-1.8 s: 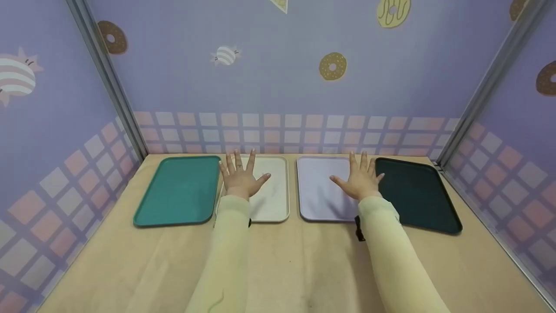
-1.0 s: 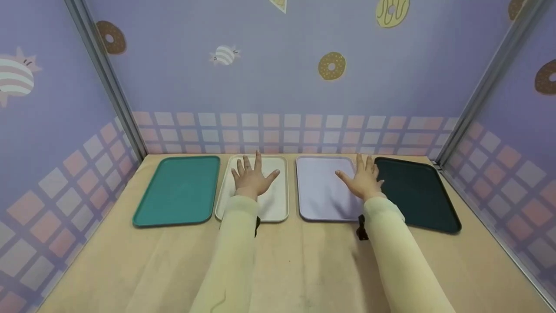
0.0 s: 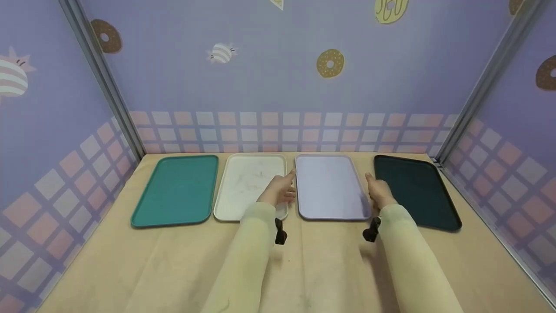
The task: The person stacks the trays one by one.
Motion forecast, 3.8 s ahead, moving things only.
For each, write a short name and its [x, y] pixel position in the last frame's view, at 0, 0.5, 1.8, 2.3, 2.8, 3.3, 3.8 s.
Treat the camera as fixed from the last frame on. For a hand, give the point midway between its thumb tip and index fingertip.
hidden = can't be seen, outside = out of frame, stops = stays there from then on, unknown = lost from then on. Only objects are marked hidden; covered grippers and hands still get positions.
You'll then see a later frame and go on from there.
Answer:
lavender tray: [331, 187] [330, 186] [335, 205] [334, 213] stops
left hand: [289, 173] [293, 182] [296, 214] [297, 223] stops
right hand: [363, 180] [363, 189] [370, 213] [369, 219] stops

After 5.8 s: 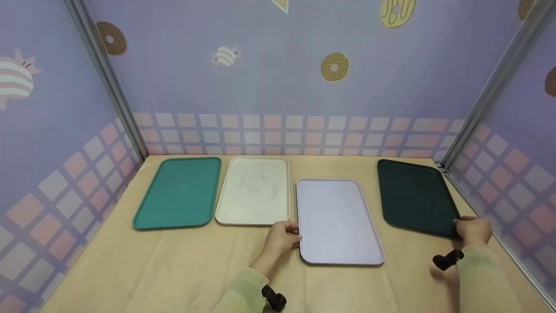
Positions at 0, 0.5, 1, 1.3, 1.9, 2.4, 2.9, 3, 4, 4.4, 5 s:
dark green tray: [418, 197] [416, 196] [414, 196] [409, 191] [393, 182] [377, 185] [351, 189] [348, 190] [337, 207] [337, 214] [336, 217]
left hand: [298, 230] [298, 230] [298, 230] [298, 230] [298, 230] [298, 230] [296, 215] [296, 214] [299, 218] [299, 224] [298, 227]

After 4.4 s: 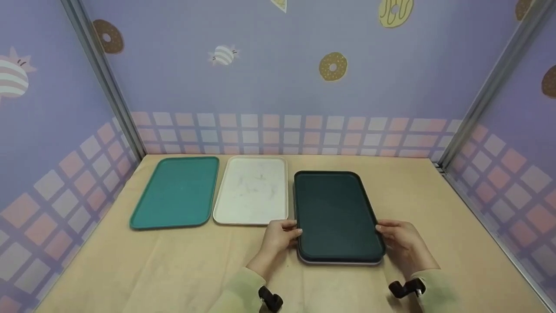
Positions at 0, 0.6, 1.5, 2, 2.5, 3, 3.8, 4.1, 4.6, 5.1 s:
left hand: [297, 224] [296, 227] [296, 227] [296, 227] [295, 227] [295, 227] [275, 214] [255, 203] [219, 200] [219, 203]

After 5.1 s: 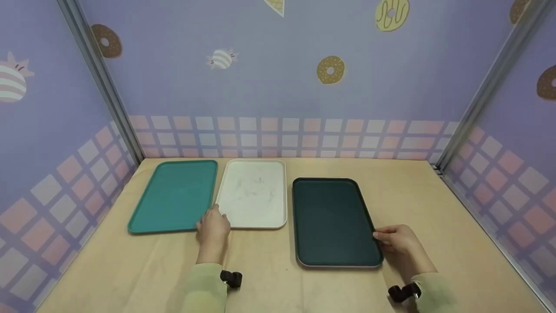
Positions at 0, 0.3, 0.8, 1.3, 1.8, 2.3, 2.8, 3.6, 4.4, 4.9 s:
white tray: [251, 193] [255, 194] [256, 197] [255, 201] [253, 202] [253, 202] [248, 196] [262, 191] [284, 193] [309, 203]
left hand: [218, 207] [217, 208] [216, 221] [213, 222] [211, 216] [212, 216] [209, 214] [219, 208] [240, 208] [263, 212]
right hand: [371, 230] [371, 230] [371, 230] [371, 230] [371, 230] [371, 230] [371, 231] [371, 229] [352, 215] [346, 215]

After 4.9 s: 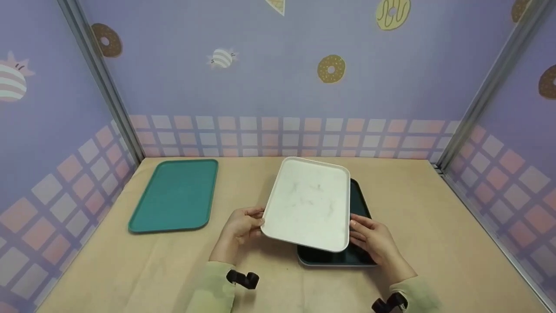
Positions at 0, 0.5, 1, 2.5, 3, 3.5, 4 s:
white tray: [309, 203] [323, 202] [334, 208] [336, 218] stops
left hand: [264, 211] [280, 214] [291, 219] [294, 230] stops
right hand: [347, 214] [360, 213] [370, 214] [371, 224] stops

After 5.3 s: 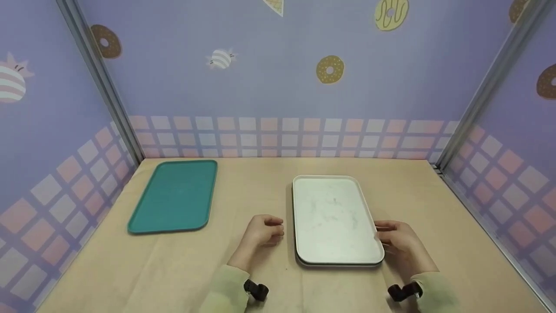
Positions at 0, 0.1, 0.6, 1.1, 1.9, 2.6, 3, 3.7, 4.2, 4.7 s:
teal tray: [175, 196] [175, 196] [175, 196] [175, 196] [177, 195] [190, 197] [194, 197] [200, 196] [205, 196] [217, 189]
left hand: [279, 221] [273, 217] [215, 196] [141, 198] [128, 216] [151, 214] [158, 213] [164, 212] [168, 213] [178, 207]

